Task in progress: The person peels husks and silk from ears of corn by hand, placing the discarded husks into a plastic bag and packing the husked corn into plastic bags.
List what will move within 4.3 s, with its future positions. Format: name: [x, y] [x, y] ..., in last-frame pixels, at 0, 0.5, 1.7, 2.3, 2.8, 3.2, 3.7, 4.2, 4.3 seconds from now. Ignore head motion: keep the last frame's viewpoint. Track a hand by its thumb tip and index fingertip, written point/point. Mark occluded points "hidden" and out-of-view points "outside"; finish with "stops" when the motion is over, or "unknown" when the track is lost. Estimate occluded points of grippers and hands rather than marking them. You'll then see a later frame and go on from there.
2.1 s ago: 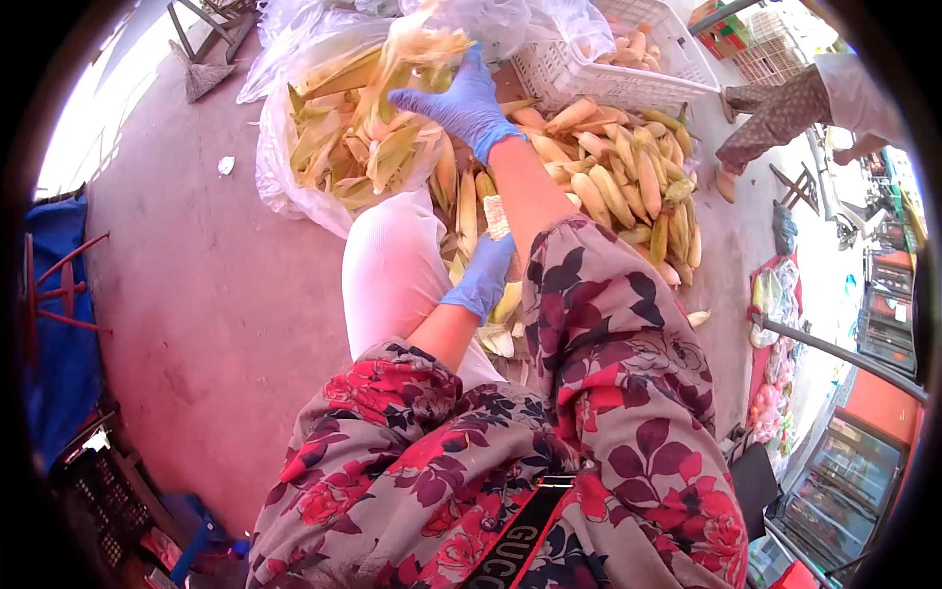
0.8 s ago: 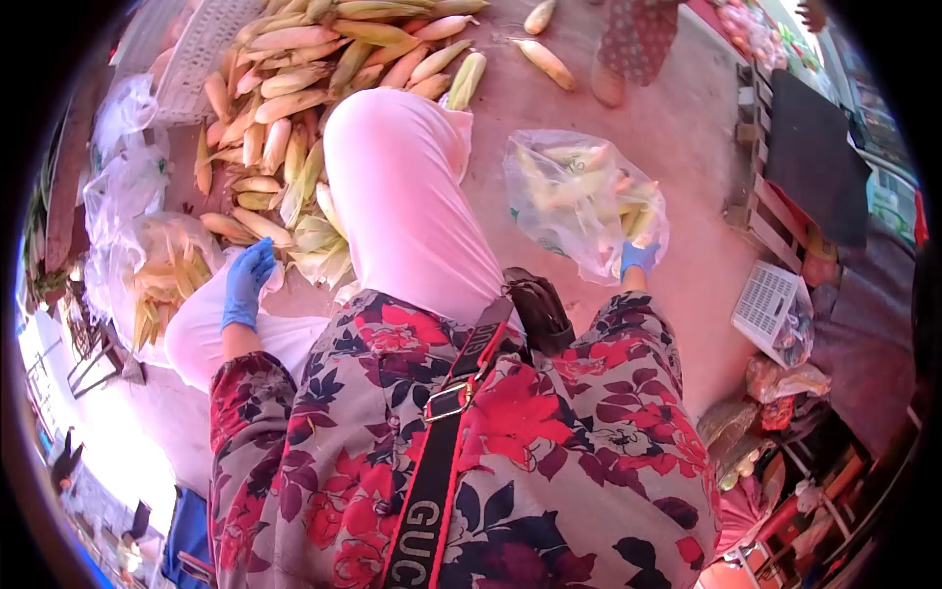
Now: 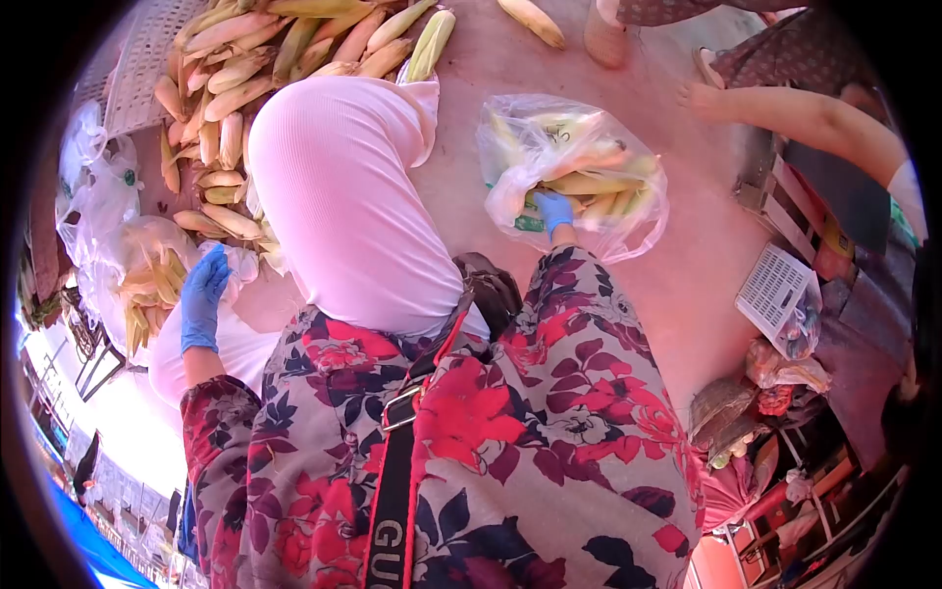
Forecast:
clear plastic bag of corn: [574, 174] [573, 173] hidden hidden [599, 175] stops
green ear of corn: hidden hidden [194, 44] [261, 95] [118, 350] [159, 373] [180, 424] [180, 421] [165, 413]
left hand: [208, 262]/[217, 249] [201, 259]/[213, 250] [134, 278]/[130, 266] [154, 262]/[143, 244] [167, 373]/[156, 315] [214, 382]/[192, 340] [182, 424]/[189, 368] [131, 388]/[135, 359] [120, 370]/[125, 342]
right hand: [539, 199]/[542, 202] [492, 196]/[517, 199] [160, 58]/[183, 33] [270, 123]/[288, 122] [66, 335]/[73, 319] [122, 390]/[120, 368] [116, 430]/[120, 428] [141, 445]/[139, 443] [174, 463]/[171, 463]

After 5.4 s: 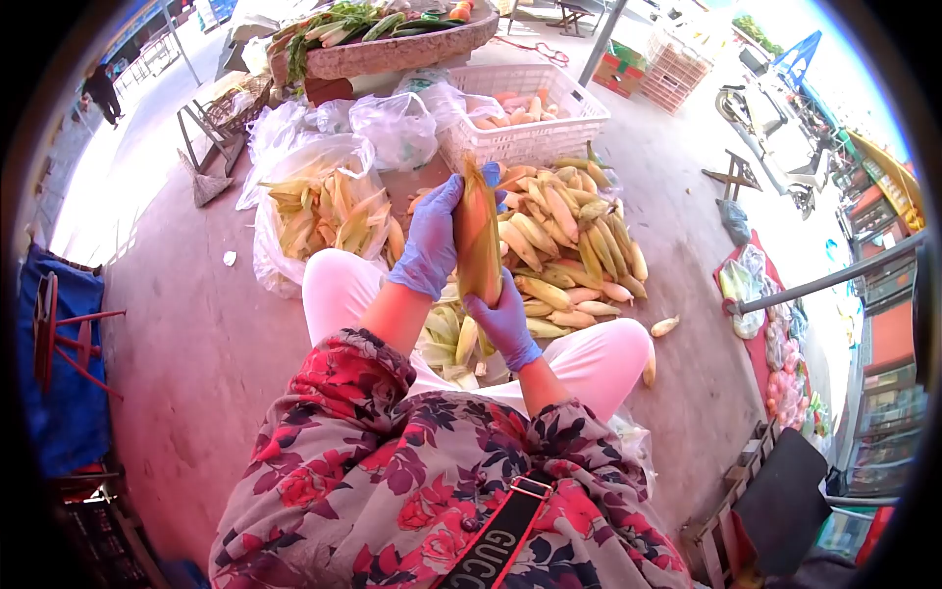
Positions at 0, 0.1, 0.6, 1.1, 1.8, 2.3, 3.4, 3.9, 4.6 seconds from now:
green ear of corn: [477, 233] [481, 243] [487, 251] [528, 225] [484, 238] [486, 245] [469, 227] [502, 262] [404, 273]
bunch of green corn husks: hidden hidden hidden hidden hidden hidden [501, 326] [503, 376] [674, 113]
left hand: [456, 173]/[486, 173] [455, 185]/[487, 185] [464, 191]/[481, 191] [483, 220]/[489, 234] [461, 203]/[472, 197] [448, 196]/[463, 194] [492, 250]/[493, 223] [510, 310]/[503, 271] [385, 256]/[424, 248]
right hand: [467, 297]/[483, 267] [472, 304]/[482, 272] [483, 311]/[486, 278] [545, 262]/[510, 257] [476, 285]/[498, 262] [475, 290]/[499, 269] [470, 302]/[476, 275] [468, 342]/[459, 322] [681, 106]/[655, 83]

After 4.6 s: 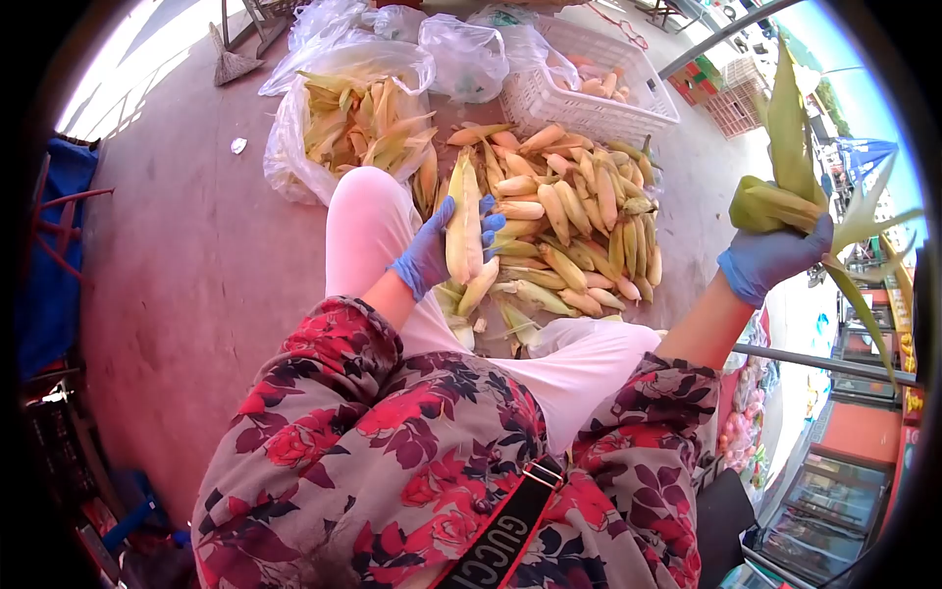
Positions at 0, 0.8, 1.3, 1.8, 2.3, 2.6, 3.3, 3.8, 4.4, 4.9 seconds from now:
clear plastic bag of corn: [611, 444] [611, 444] [611, 444] [586, 441] [609, 437] stops
green ear of corn: [464, 221] [573, 255] [600, 481] hidden hidden hidden hidden hidden hidden hidden
bunch of green corn husks: [795, 191] [369, 105] stops
light green ear of corn: hidden hidden [620, 335] [620, 335] [620, 335] [609, 335] [637, 288] [557, 262] [549, 240] [548, 237]
left hand: [449, 196]/[492, 200] [487, 240]/[535, 249] [483, 255]/[494, 262] [500, 242]/[507, 243] [503, 239]/[504, 242] [498, 243]/[498, 249] [620, 314]/[630, 269] [548, 228]/[575, 252] [549, 215]/[565, 233] [552, 249]/[563, 251]
right hand: [829, 216]/[809, 173] [568, 279]/[571, 271] [608, 474]/[598, 477] [564, 437]/[557, 436] [609, 351]/[607, 359] [589, 336]/[587, 345] [663, 286]/[661, 260] [621, 253]/[619, 249] [640, 269]/[618, 252] [620, 234]/[606, 215]

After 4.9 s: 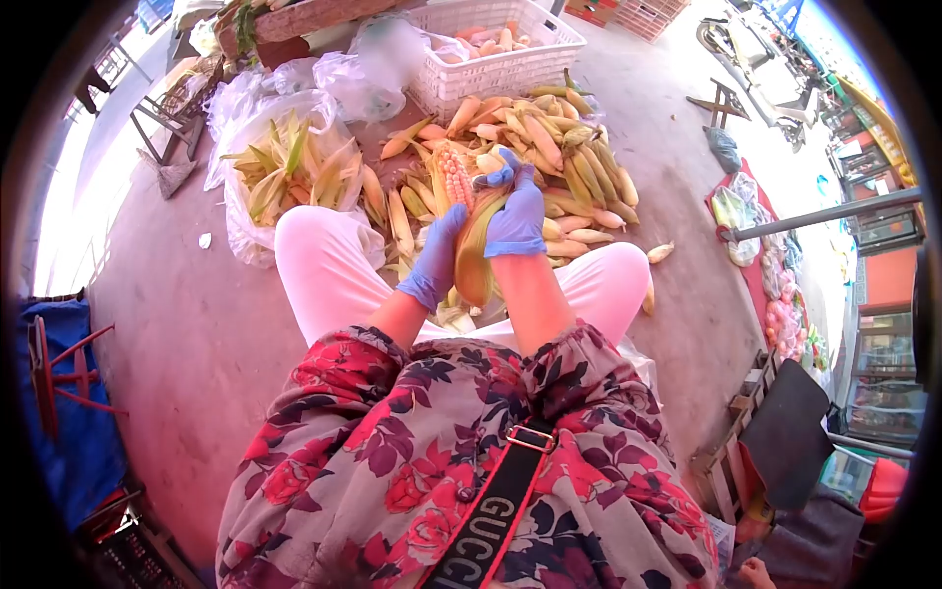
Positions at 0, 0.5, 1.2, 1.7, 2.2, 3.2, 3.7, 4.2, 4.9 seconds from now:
light green ear of corn: [458, 199] [393, 164] [499, 167] [527, 166] [517, 210] [524, 230] hidden hidden hidden
bunch of pale corn husks: hidden [456, 256] [456, 230] [491, 256] [439, 253] [237, 171] [229, 172] stops
yellow-green ear of corn: [533, 227] [533, 227] [533, 227] [533, 227] [533, 227] [533, 227] [533, 227] [528, 230] [500, 176]
left hand: [461, 208]/[481, 205] [348, 124]/[403, 123] [423, 150]/[439, 159] [511, 238]/[502, 210] [458, 242]/[465, 227] [276, 175]/[255, 161] [383, 138]/[388, 128] [430, 169]/[431, 155] [443, 174]/[437, 163]
right hand: [528, 164]/[503, 153] [517, 252]/[497, 270] [500, 179]/[472, 176] [509, 188]/[494, 169] [516, 229]/[506, 235] [524, 228]/[517, 237] [529, 39]/[516, 51] [543, 241]/[556, 217] [508, 182]/[491, 189]

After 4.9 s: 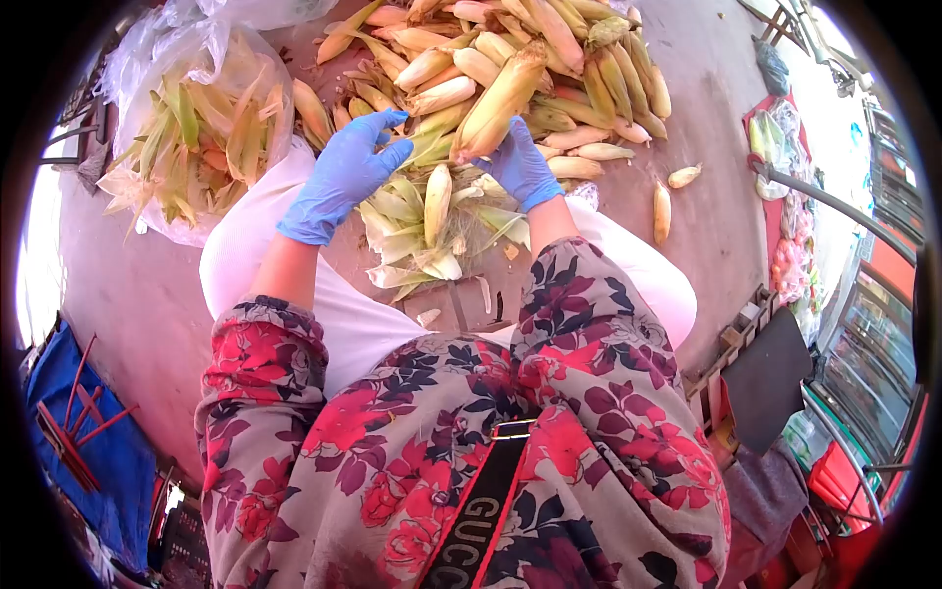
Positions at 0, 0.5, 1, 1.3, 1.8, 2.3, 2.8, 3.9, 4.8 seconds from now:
yellow-green ear of corn: [497, 103] [541, 118] [541, 118] [541, 118] hidden hidden hidden hidden hidden
long green ear of corn: [493, 187] [525, 191] [472, 168] [417, 140] [367, 213] [430, 314] [436, 307] [294, 299] [607, 269]
left hand: [407, 145]/[397, 117] [398, 149]/[394, 118] [408, 141]/[403, 118] [423, 149]/[423, 110] [331, 183]/[367, 147] [430, 274]/[422, 205] [447, 230]/[428, 216] [113, 127]/[152, 105] [356, 250]/[366, 303]
right hand: [510, 122]/[484, 124] [514, 175]/[509, 186] [454, 185]/[461, 169] [434, 198]/[454, 166] [475, 246]/[486, 201] [460, 246]/[458, 217] [468, 225]/[475, 231] [513, 375]/[522, 319] [656, 153]/[630, 156]

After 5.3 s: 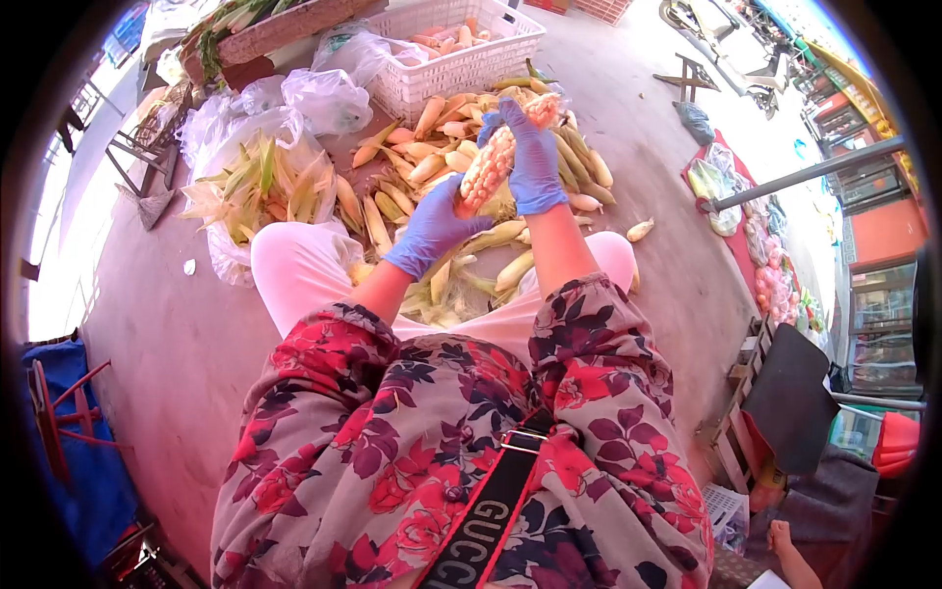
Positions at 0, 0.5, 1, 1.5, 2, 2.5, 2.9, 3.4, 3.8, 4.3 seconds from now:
long green ear of corn: [500, 156] [412, 127] [438, 132] [495, 182] [507, 188] [477, 121] hidden hidden hidden hidden
corn husks with stalk end: hidden [427, 266] [427, 265] [430, 304] [419, 241] [462, 306] [462, 306] [462, 306] [462, 306] hidden
small pale ear of corn: [440, 280] [440, 280] [440, 280] [440, 280] [440, 280] [440, 280] [440, 280] [443, 272] [435, 190] [457, 182]
left hand: [491, 221]/[475, 179] [442, 179]/[468, 177] [439, 199]/[426, 183] [482, 250]/[474, 240] [471, 247]/[461, 226] [411, 252]/[408, 236] [353, 189]/[349, 181] [359, 156]/[352, 151] [392, 169]/[388, 178] [464, 215]/[463, 190]
right hand: [510, 105]/[498, 113] [448, 229]/[463, 186] [506, 185]/[531, 167] [473, 180]/[467, 182] [499, 178]/[488, 192] [470, 107]/[464, 116] [461, 169]/[459, 177] [434, 274]/[457, 275] [444, 217]/[450, 194] [492, 174]/[492, 156]

